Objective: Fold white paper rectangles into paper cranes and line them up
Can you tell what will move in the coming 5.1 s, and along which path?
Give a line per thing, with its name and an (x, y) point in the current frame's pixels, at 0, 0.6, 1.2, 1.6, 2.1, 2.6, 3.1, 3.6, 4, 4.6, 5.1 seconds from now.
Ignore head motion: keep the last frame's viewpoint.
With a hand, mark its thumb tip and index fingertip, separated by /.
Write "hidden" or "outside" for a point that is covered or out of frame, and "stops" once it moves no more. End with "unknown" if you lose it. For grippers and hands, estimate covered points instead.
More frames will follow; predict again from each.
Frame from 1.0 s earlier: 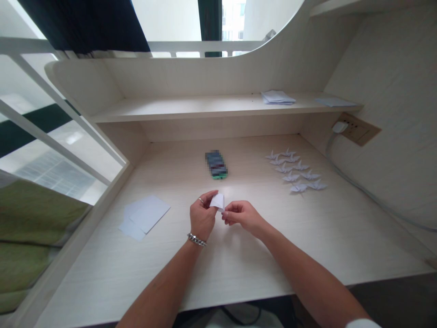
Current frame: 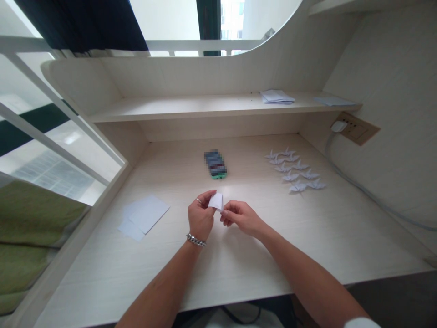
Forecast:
partly folded white paper: (216, 202) (225, 206) (227, 210) (228, 202) (228, 203) (227, 204) (231, 213) (230, 215) (232, 214) (230, 208) (229, 203)
left hand: (218, 202)/(215, 191) (227, 206)/(226, 197) (227, 202)/(227, 203) (225, 201)/(227, 198) (229, 203)/(225, 204) (228, 203)/(225, 204) (233, 211)/(229, 212) (233, 212)/(229, 214) (233, 212)/(230, 215) (231, 207)/(228, 209) (230, 205)/(226, 201)
right hand: (221, 212)/(223, 216) (230, 204)/(228, 200) (227, 203)/(228, 203) (230, 200)/(230, 201) (230, 200)/(227, 203) (229, 200)/(226, 203) (231, 201)/(230, 201) (230, 203)/(230, 197) (233, 198)/(231, 195) (231, 198)/(228, 197) (228, 203)/(228, 202)

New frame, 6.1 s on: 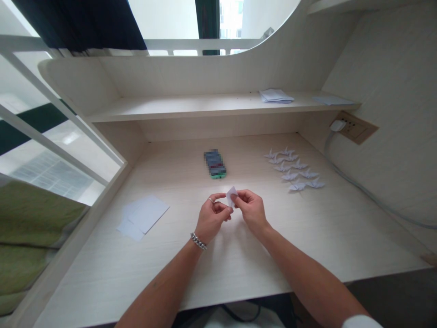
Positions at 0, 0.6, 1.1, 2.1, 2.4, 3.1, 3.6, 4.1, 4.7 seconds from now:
partly folded white paper: (231, 198) (228, 201) (230, 199) (226, 208) (228, 208) (226, 205) (225, 205) (224, 207) (229, 204)
left hand: (234, 210)/(226, 197) (231, 203)/(225, 201) (236, 214)/(227, 197) (227, 204)/(225, 203) (224, 206)/(226, 203) (225, 203)/(221, 199) (226, 203)/(225, 206) (224, 206)/(227, 208) (225, 202)/(225, 204)
right hand: (232, 195)/(232, 196) (228, 199)/(228, 199) (230, 197)/(230, 196) (227, 205)/(227, 203) (231, 201)/(227, 201) (228, 203)/(228, 198) (227, 202)/(228, 204) (227, 204)/(226, 205) (230, 200)/(229, 204)

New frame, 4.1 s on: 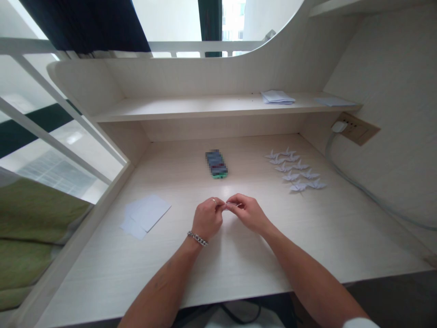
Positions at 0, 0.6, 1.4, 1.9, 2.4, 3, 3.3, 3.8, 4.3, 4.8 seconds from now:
right hand: (228, 203)/(227, 205) (231, 200)/(230, 203) (229, 200)/(229, 204) (228, 204)/(228, 208) (228, 203)/(227, 205) (231, 199)/(231, 202) (230, 201)/(230, 203) (232, 196)/(232, 201) (229, 203)/(231, 209) (226, 210)/(227, 216)

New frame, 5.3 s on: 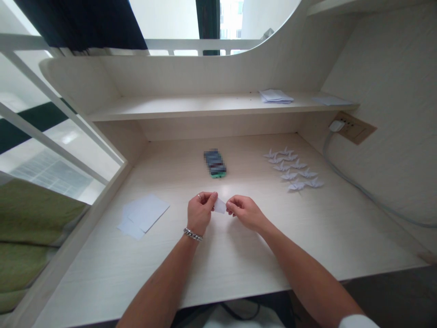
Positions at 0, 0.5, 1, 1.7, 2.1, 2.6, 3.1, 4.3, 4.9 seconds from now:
partly folded white paper: (220, 206) (222, 203) (224, 201) (224, 205) (224, 201) stops
left hand: (216, 192)/(214, 197) (220, 194)/(217, 196) (221, 197)/(221, 192) (221, 197)/(221, 197) (220, 195)/(220, 195) (223, 199)/(218, 191) (226, 203)/(225, 193) (226, 200)/(221, 199) (224, 201)/(220, 200)
right hand: (227, 204)/(228, 210) (227, 202)/(226, 201) (227, 201)/(225, 196) (229, 207)/(229, 203) (224, 206)/(231, 205) (227, 202)/(232, 202) (227, 202)/(227, 198) stops

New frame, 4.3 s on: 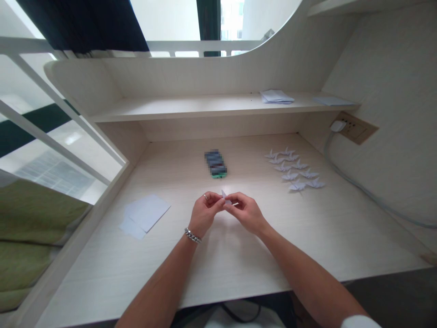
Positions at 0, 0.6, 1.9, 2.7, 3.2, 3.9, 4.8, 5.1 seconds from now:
partly folded white paper: (226, 200) (224, 201) (228, 210) (230, 210) (222, 207) (223, 203) (227, 201) (225, 200)
left hand: (226, 200)/(221, 200) (224, 201)/(221, 200) (229, 204)/(224, 201) (233, 209)/(227, 202) (225, 202)/(222, 197) (222, 198)/(219, 198) (232, 204)/(228, 206) (230, 201)/(226, 205)
right hand: (225, 205)/(225, 201) (226, 204)/(226, 201) (227, 202)/(231, 198) (228, 201)/(231, 198) (222, 208)/(227, 212) (221, 207)/(226, 213) (230, 201)/(232, 205) (227, 205)/(230, 207)

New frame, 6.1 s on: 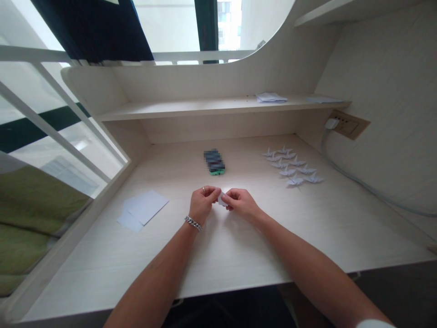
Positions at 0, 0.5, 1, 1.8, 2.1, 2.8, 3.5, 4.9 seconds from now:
right hand: (221, 196)/(224, 203) (220, 195)/(224, 202) (224, 193)/(225, 197) (220, 196)/(218, 190) (220, 198)/(218, 191) (221, 198)/(220, 193) (222, 196)/(223, 201) (222, 194)/(225, 197)

